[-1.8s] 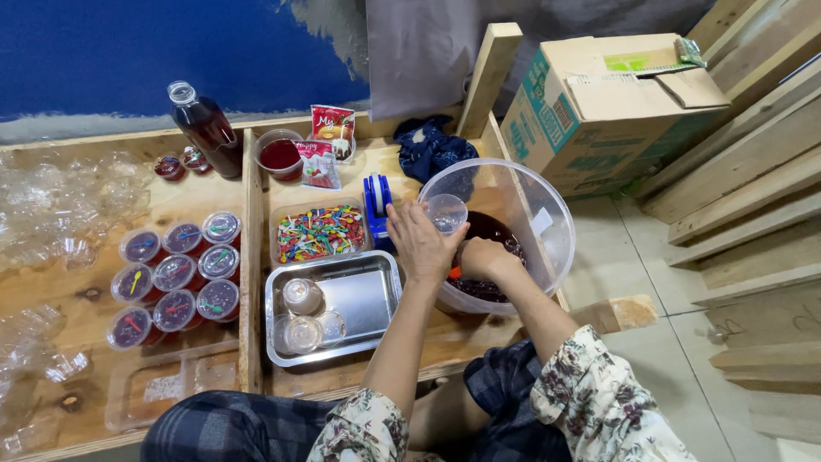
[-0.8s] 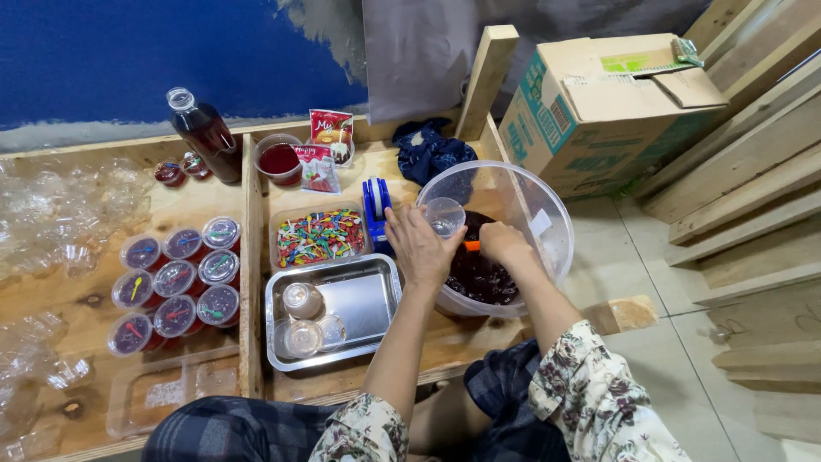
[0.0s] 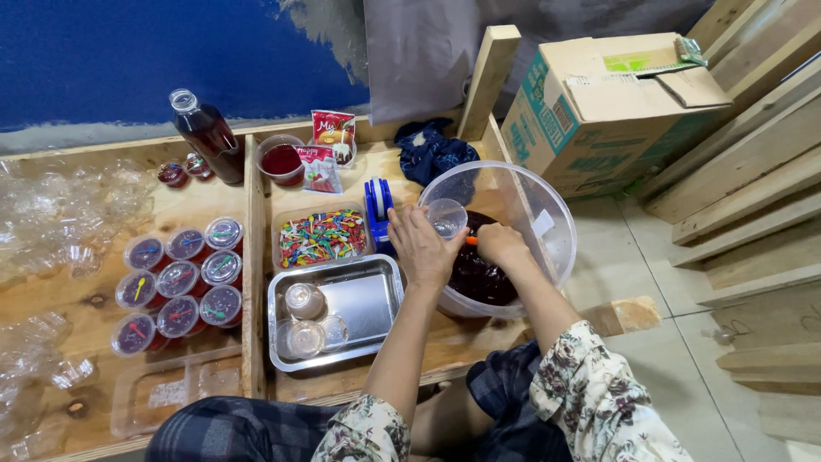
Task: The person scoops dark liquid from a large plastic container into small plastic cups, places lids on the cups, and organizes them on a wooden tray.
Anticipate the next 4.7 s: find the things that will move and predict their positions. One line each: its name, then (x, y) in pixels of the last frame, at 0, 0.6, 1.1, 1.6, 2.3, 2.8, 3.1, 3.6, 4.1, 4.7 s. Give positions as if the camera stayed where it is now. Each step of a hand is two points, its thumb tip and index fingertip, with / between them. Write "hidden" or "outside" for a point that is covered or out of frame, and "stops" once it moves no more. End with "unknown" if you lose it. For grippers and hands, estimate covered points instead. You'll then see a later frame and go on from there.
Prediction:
orange plastic ladle: (471, 240) (466, 257) (491, 269) (483, 231) (462, 248) hidden hidden hidden hidden (459, 267)
right hand: (485, 241)/(487, 246) (479, 249)/(478, 251) (487, 249)/(489, 256) (494, 235)/(496, 236) (467, 251)/(463, 251) (483, 253)/(481, 255) (463, 269)/(458, 270) (492, 237)/(494, 240) (471, 249)/(475, 252) (468, 260)/(471, 261)

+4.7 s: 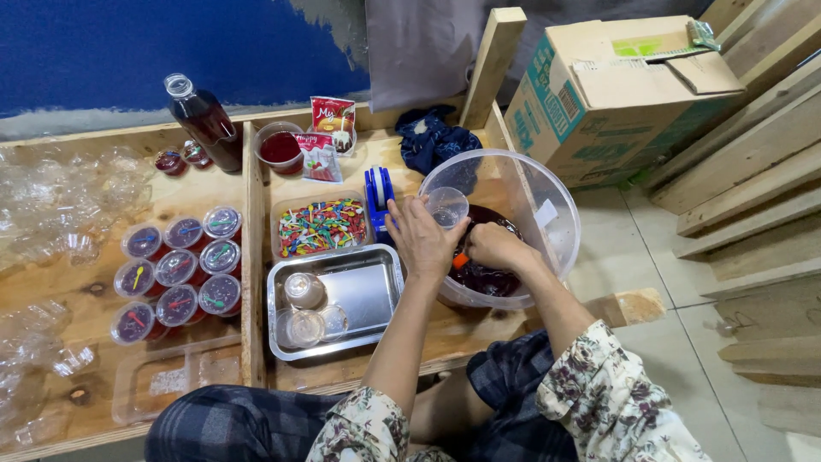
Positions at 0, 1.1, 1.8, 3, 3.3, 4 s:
orange plastic ladle: (460, 259) (486, 221) (461, 243) (489, 220) (475, 237) (498, 203)
right hand: (469, 251)/(472, 253) (494, 220)/(499, 219) (473, 242)/(476, 244) (498, 229)/(502, 225) (488, 242)/(490, 245) (511, 196)/(511, 192)

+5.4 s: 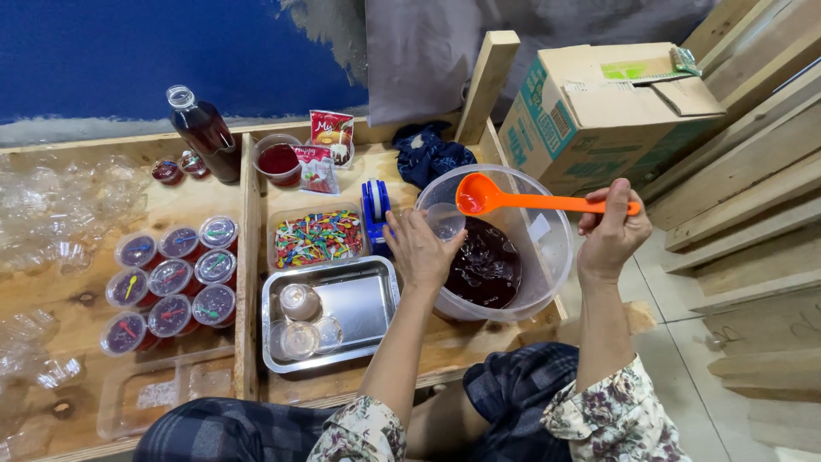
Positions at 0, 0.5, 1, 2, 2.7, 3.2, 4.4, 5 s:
orange plastic ladle: (539, 201) (511, 210) (501, 230) (534, 198) (521, 198) (498, 229) (512, 204) (502, 239)
right hand: (630, 181)/(592, 197) (564, 216)/(539, 218) (520, 210)/(516, 215) (629, 184)/(590, 193) (592, 194)/(563, 203) (521, 204)/(517, 213) (586, 216)/(555, 217) (519, 214)/(515, 222)

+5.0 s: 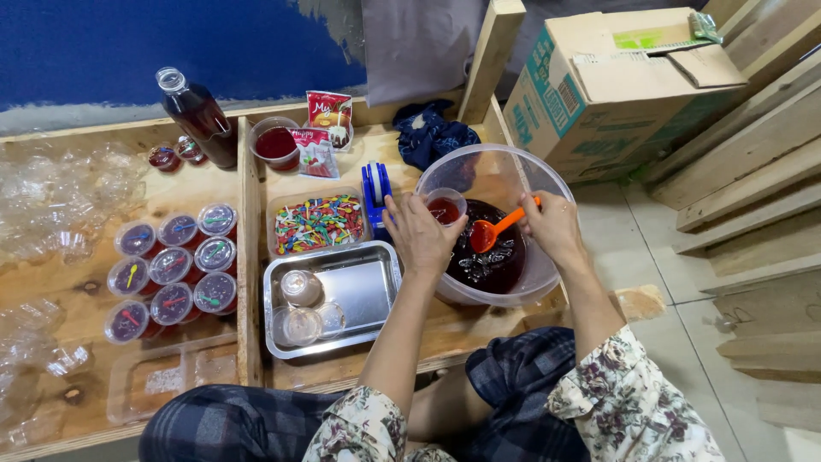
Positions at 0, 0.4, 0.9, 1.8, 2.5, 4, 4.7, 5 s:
orange plastic ladle: (504, 223) (523, 196) (532, 184) (503, 217) (542, 181) (489, 235) (495, 244) (521, 218)
small clear plastic cup: (444, 208) (445, 209) (444, 209) (445, 207) (446, 207) (446, 206) (447, 199) (434, 180)
left hand: (468, 218)/(423, 201) (470, 219)/(424, 202) (469, 217)/(424, 201) (469, 218)/(423, 202) (468, 218)/(424, 201) (469, 218)/(425, 199) (471, 212)/(427, 191) (460, 192)/(410, 169)
right hand: (521, 197)/(518, 206) (601, 164)/(575, 178) (629, 168)/(591, 177) (524, 194)/(519, 201) (632, 165)/(598, 178) (514, 198)/(508, 215) (510, 191)/(510, 215) (582, 170)/(559, 192)

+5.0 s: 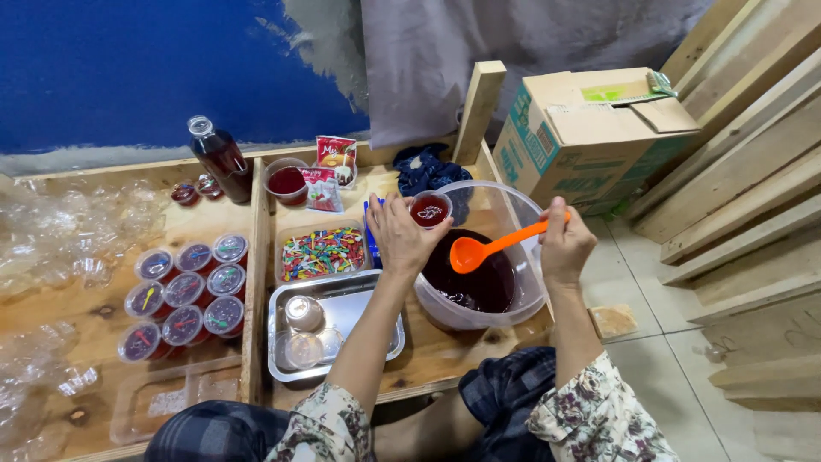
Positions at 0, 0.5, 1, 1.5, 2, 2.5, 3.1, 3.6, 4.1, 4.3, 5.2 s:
orange plastic ladle: (504, 241) (455, 219) (359, 306) (361, 326) (367, 335) stops
small clear plastic cup: (430, 210) (338, 239) (305, 300) (317, 308) (315, 310) (313, 307) (325, 307) (338, 312) (346, 310) (346, 309) (353, 312)
clear round cup lid: (330, 341) (330, 341) hidden hidden hidden hidden (332, 300) (336, 308) (345, 308) (346, 307) (352, 310)
left hand: (452, 220)/(408, 201) (361, 249)/(319, 232) (325, 307)/(287, 295) (336, 318)/(299, 301) (335, 317)/(300, 301) (334, 317)/(298, 299) (346, 315)/(314, 295) (354, 321)/(328, 297) (361, 323)/(333, 295) (361, 326)/(333, 293) (344, 308)/(345, 297)
right hand: (558, 201)/(539, 221) (527, 205)/(513, 214) (372, 320)/(373, 315) (370, 399)/(371, 350) (337, 360)/(348, 327) (336, 327)/(342, 327) (352, 310)/(349, 303) (346, 310)/(343, 297) (346, 302)/(350, 285) (346, 300)/(351, 285) (348, 278)/(349, 300)

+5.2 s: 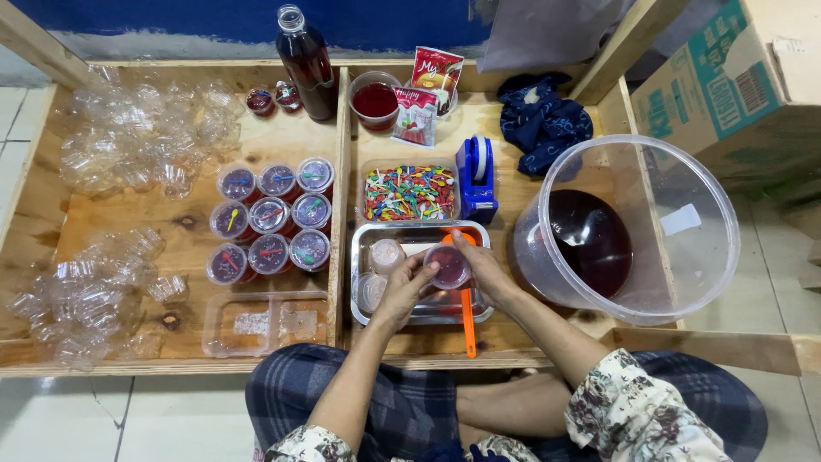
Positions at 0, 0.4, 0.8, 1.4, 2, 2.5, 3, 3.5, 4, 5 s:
small clear plastic cup: (446, 268) (449, 269) (441, 282) (437, 285) (442, 275) (451, 283) (448, 273) (450, 279) (453, 267) (453, 263)
clear round cup lid: (446, 266) (449, 267) (441, 279) (437, 283) (442, 272) (451, 280) (448, 270) (450, 276) (453, 265) (453, 260)
left hand: (441, 264)/(438, 249) (449, 268)/(443, 249) (439, 253)/(437, 273) (435, 256)/(433, 280) (426, 257)/(434, 278) (439, 263)/(436, 285) (440, 264)/(439, 284) (443, 262)/(435, 282) (453, 275)/(442, 280) (453, 274)/(443, 272)
right hand: (449, 231)/(439, 252) (445, 237)/(441, 255) (436, 246)/(431, 268) (425, 248)/(426, 282) (449, 243)/(440, 277) (431, 250)/(434, 268) (440, 238)/(438, 265) (437, 244)/(436, 271) (446, 230)/(442, 263) (458, 225)/(451, 259)

